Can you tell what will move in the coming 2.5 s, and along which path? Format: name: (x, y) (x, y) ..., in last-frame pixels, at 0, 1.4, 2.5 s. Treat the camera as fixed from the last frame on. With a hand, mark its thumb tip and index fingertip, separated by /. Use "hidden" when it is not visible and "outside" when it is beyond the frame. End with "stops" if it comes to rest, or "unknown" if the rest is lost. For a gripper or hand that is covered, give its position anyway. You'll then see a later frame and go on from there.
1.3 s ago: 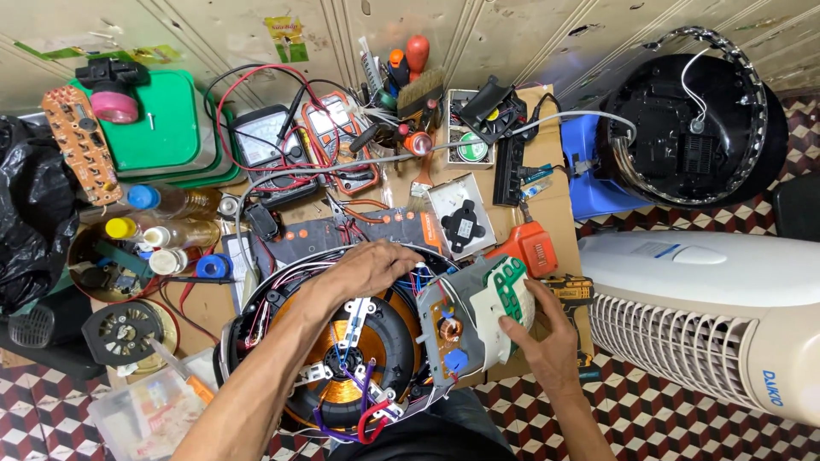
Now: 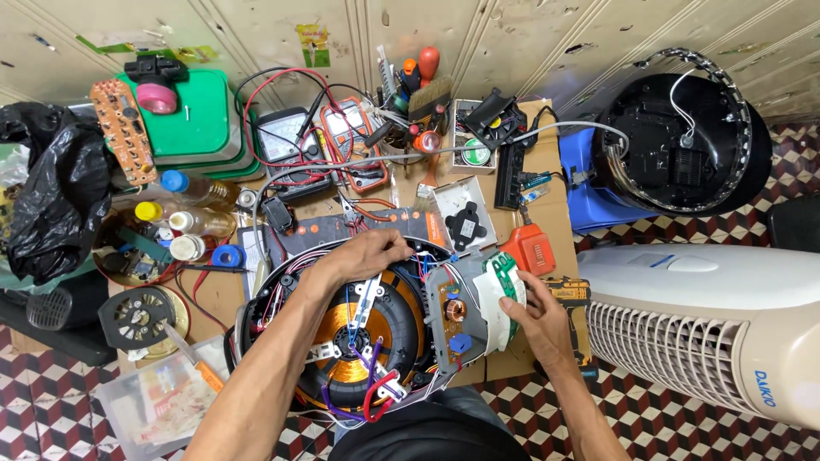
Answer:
bundle of thin colored wires: (419, 262) (416, 255) (416, 237)
left hand: (410, 254)/(397, 257) (399, 257)/(406, 241) (400, 235)/(403, 233)

